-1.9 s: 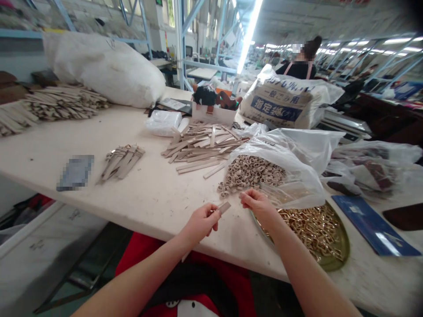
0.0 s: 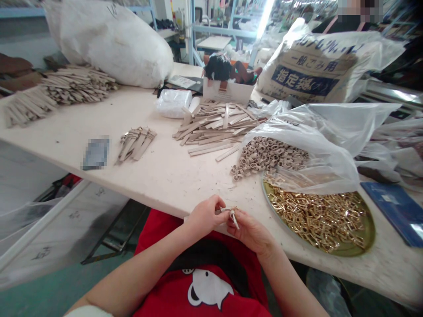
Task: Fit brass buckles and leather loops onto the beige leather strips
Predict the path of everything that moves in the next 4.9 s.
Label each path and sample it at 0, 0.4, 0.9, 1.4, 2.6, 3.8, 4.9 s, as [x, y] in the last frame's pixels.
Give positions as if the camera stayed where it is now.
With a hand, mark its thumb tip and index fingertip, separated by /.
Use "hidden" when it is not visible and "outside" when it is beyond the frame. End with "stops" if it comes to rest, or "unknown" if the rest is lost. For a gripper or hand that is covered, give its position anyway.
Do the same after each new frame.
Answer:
beige leather strip with brass buckle: [221, 212] [225, 213] [223, 220] [223, 223] [224, 224] [229, 222] [227, 243]
small beige leather loop: [232, 213] [231, 212] [229, 220] [227, 224] [230, 222] [234, 221] [231, 244]
left hand: [230, 214]/[223, 210] [235, 218]/[226, 214] [227, 224]/[226, 218] [225, 228]/[227, 221] [228, 227]/[222, 237] [234, 225]/[228, 235] [227, 253]/[224, 260]
right hand: [234, 212]/[231, 215] [235, 207]/[240, 207] [233, 219]/[230, 218] [232, 226]/[229, 228] [232, 222]/[229, 220] [238, 222]/[232, 217] [234, 244]/[228, 234]

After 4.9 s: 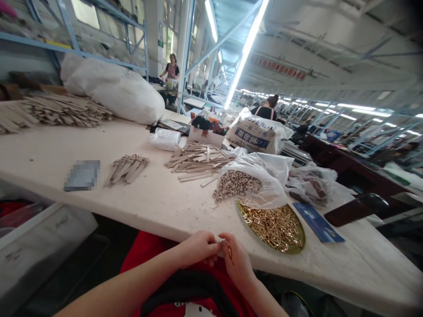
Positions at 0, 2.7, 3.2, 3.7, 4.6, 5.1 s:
beige leather strip with brass buckle: [219, 245] [213, 192] stops
beige leather strip: hidden hidden [205, 164] [202, 190] [212, 222] [209, 229]
left hand: [221, 249]/[219, 258] [217, 164]/[217, 163] [205, 164]/[208, 165] [205, 185]/[209, 188] [220, 211]/[227, 215] [217, 212]/[224, 217]

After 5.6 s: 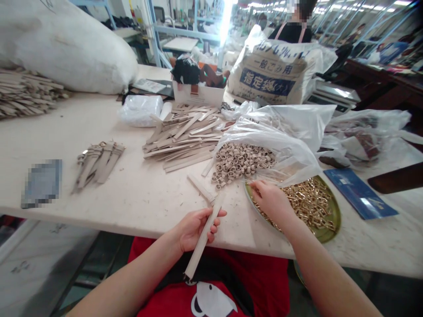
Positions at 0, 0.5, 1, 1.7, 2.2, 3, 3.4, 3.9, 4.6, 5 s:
beige leather strip: [204, 236] [200, 237] [201, 237] [202, 230] [203, 229] [213, 229] [209, 239] [204, 221] [205, 230] [206, 229]
small beige leather loop: hidden [231, 187] [233, 199] [230, 214] [231, 221] [222, 223] [221, 217] [214, 208] hidden hidden
brass buckle: hidden hidden hidden hidden hidden hidden [266, 192] [226, 213] [228, 213] [221, 217]
left hand: [214, 211]/[224, 214] [213, 219]/[218, 215] [218, 217]/[221, 217] [213, 223]/[211, 232] [217, 223]/[215, 233] [221, 226]/[219, 236] [221, 234]/[229, 219] [227, 212]/[221, 216] [223, 218]/[221, 228] [223, 218]/[219, 226]
right hand: [253, 190]/[250, 188] [231, 188]/[233, 189] [237, 196]/[236, 193] [229, 216]/[229, 211] [232, 222]/[231, 218] [235, 217]/[233, 212] [272, 194]/[269, 197] [223, 216]/[224, 213] [231, 211]/[231, 209] [226, 217]/[224, 219]

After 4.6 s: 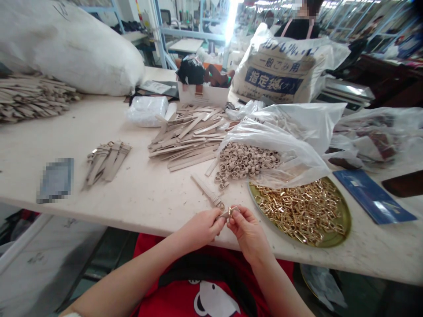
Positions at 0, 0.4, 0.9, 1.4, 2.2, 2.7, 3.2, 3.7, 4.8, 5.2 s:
beige leather strip: [208, 229] [209, 227] [211, 226] [216, 223] [206, 211] [206, 216] [208, 219] [212, 215] [217, 222] [219, 227]
brass buckle: [231, 212] [223, 216] [219, 217] [220, 218] hidden hidden hidden [220, 212] [234, 218] [235, 227]
small beige leather loop: hidden hidden hidden hidden [237, 182] [227, 198] [229, 205] [221, 210] [221, 222] [224, 227]
left hand: [226, 218]/[224, 227] [226, 218]/[221, 226] [224, 221]/[218, 229] [229, 223]/[226, 216] [220, 197]/[217, 205] [221, 200]/[218, 208] [221, 209]/[220, 218] [219, 216]/[219, 210] [222, 229]/[220, 224] [225, 230]/[223, 226]
right hand: [234, 211]/[234, 209] [229, 216]/[227, 218] [226, 221]/[227, 222] [233, 219]/[230, 218] [235, 181]/[238, 185] [231, 198]/[230, 195] [229, 204]/[229, 204] [230, 209]/[225, 210] [223, 218]/[226, 216] [224, 229]/[225, 227]

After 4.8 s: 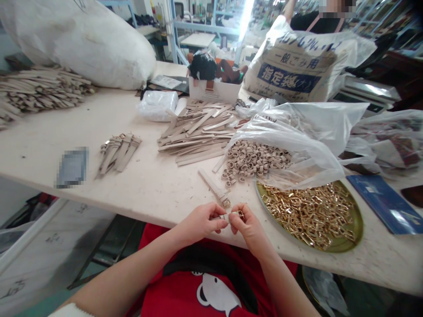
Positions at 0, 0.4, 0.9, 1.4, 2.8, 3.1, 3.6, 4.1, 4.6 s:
beige leather strip: [223, 217] [225, 222] [223, 233] [222, 230] [225, 224] stops
brass buckle: [240, 215] [241, 223] [239, 236] [237, 228] [244, 225] [242, 228] [244, 231] [242, 230] [240, 230]
small beige leather loop: [227, 217] [230, 222] [226, 235] [226, 228] [230, 223] stops
left hand: [228, 224]/[226, 219] [231, 226]/[229, 222] [226, 232]/[228, 229] [229, 232]/[222, 239] [229, 228]/[221, 237] [231, 226]/[221, 239] [234, 230]/[223, 240] [231, 228]/[222, 237] [227, 228]/[220, 233]
right hand: [230, 214]/[232, 213] [229, 224]/[231, 223] [232, 236]/[229, 237] [230, 226]/[230, 226] [234, 221]/[229, 220] [232, 224]/[226, 219] [232, 226]/[226, 216] [232, 225]/[227, 216] [232, 227]/[231, 228]

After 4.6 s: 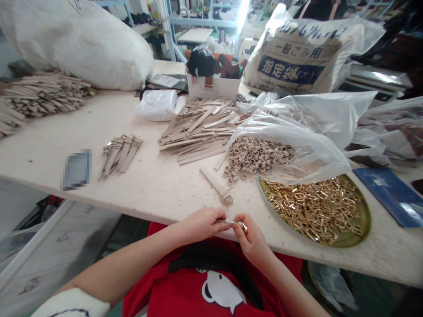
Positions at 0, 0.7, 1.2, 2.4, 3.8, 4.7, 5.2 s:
beige leather strip: [226, 222] [227, 226] [212, 234] [203, 192] [199, 189] stops
beige leather strip: hidden hidden hidden hidden [260, 234] [217, 218] [214, 210]
brass buckle: [243, 226] [244, 229] [245, 228] [220, 196] hidden hidden hidden
small beige leather loop: hidden hidden hidden hidden hidden [247, 186] [242, 194]
left hand: [230, 225]/[223, 229] [233, 228]/[223, 239] [234, 226]/[227, 229] [204, 166]/[202, 165] [256, 230]/[255, 231] [235, 199]/[236, 201] [227, 201]/[224, 211]
right hand: [235, 224]/[234, 224] [235, 227]/[234, 229] [237, 224]/[235, 229] [225, 199]/[227, 189] unknown

